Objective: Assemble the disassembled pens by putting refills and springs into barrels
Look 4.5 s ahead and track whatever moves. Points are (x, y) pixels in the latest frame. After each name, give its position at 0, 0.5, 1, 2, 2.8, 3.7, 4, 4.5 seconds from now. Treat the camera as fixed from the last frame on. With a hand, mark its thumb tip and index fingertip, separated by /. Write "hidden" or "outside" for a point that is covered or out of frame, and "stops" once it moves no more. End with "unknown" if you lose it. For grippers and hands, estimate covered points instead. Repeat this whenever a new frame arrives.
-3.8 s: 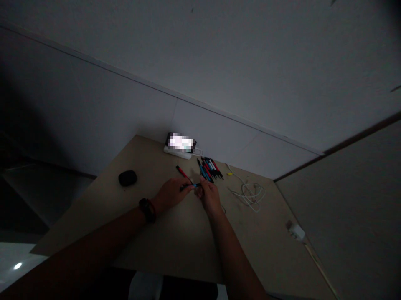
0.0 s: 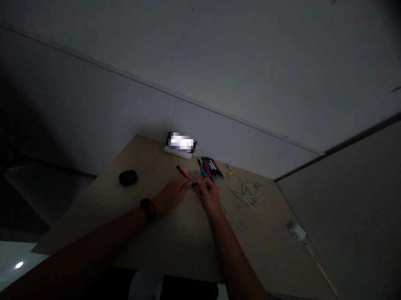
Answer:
blue pen: (190, 186) (189, 184) (184, 186) (184, 186) (180, 180) (183, 185) (186, 189) (186, 189)
black pen grip section: (195, 185) (196, 182) (198, 180) (204, 180) (206, 178) (205, 182) (203, 181) (200, 183)
left hand: (191, 183)/(189, 192) (190, 181)/(187, 191) (193, 185)/(192, 190) (192, 185)/(190, 192) (188, 178)/(187, 178) (192, 185)/(189, 192) (194, 189)/(191, 195) (194, 190)/(193, 194)
right hand: (198, 180)/(198, 187) (199, 182)/(196, 181) (199, 180)/(199, 177) (209, 178)/(209, 175) (206, 181)/(205, 179) (212, 176)/(209, 176) (210, 177)/(207, 176) (207, 178)/(203, 176)

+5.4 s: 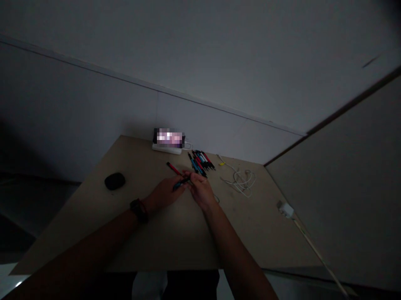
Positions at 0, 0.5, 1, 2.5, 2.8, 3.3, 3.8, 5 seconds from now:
left hand: (186, 186)/(188, 185) (185, 183)/(188, 182) (179, 177)/(183, 184) (182, 181)/(182, 175) (183, 180)/(181, 177) (184, 180)/(181, 180) stops

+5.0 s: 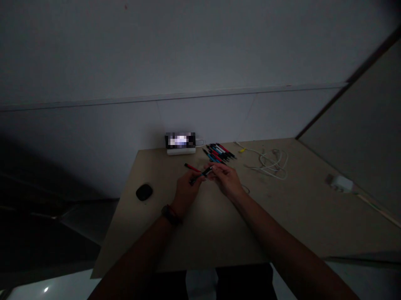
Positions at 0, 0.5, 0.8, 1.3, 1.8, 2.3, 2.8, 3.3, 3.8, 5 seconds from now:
blue pen: (199, 177) (198, 177) (182, 168) (182, 170) hidden hidden hidden (181, 181) stops
blue pen: hidden hidden hidden (211, 160) (211, 160) (208, 160) (220, 174) (215, 180) (194, 175) (183, 172)
left hand: (204, 177)/(202, 179) (202, 178)/(200, 177) (185, 171)/(186, 163) (189, 178)/(196, 174) (194, 178)/(199, 176) (193, 177)/(198, 176) (203, 177)/(199, 166) (225, 200)/(226, 196) (215, 188)/(213, 187) (201, 172)/(204, 175)
right hand: (212, 167)/(208, 167) (210, 166)/(207, 168) (209, 171)/(207, 172) (214, 172)/(212, 167) (208, 170)/(214, 161) (213, 168)/(212, 164) (230, 156)/(233, 153) (219, 161)/(220, 160) (223, 163)/(223, 161) (217, 164)/(227, 146)

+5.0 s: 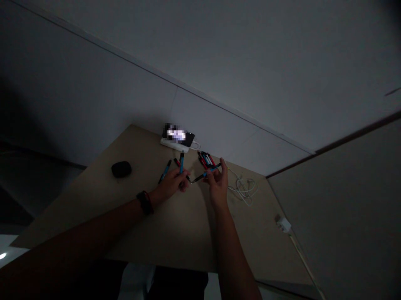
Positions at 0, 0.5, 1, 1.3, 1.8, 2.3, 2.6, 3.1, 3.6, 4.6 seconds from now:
blue pen: (182, 164) (188, 172) (199, 174) (204, 169) (199, 170) stops
blue pen: (207, 172) (205, 184) (208, 191) (211, 189) (214, 187) (212, 179) (208, 180) (208, 180) (208, 179) (201, 177)
left hand: (189, 171)/(189, 175) (192, 179)/(193, 183) (194, 180)/(195, 178) (193, 182)/(194, 175) (193, 182)/(195, 181) (191, 185)/(194, 184) (195, 196)/(200, 188) (195, 198)/(200, 188) (196, 198)/(199, 188) (195, 186)/(193, 187)
right hand: (207, 170)/(220, 158) (203, 174)/(205, 166) (210, 170)/(209, 176) (216, 172)/(213, 174) (221, 172)/(217, 175) (219, 169)/(215, 168) (216, 168)/(211, 167) (215, 169)/(210, 167) (218, 168)/(210, 168) (202, 170)/(199, 171)

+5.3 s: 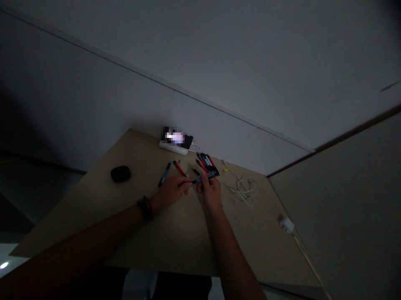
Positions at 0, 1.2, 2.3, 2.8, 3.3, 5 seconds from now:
right hand: (203, 172)/(198, 181) (199, 173)/(200, 189) stops

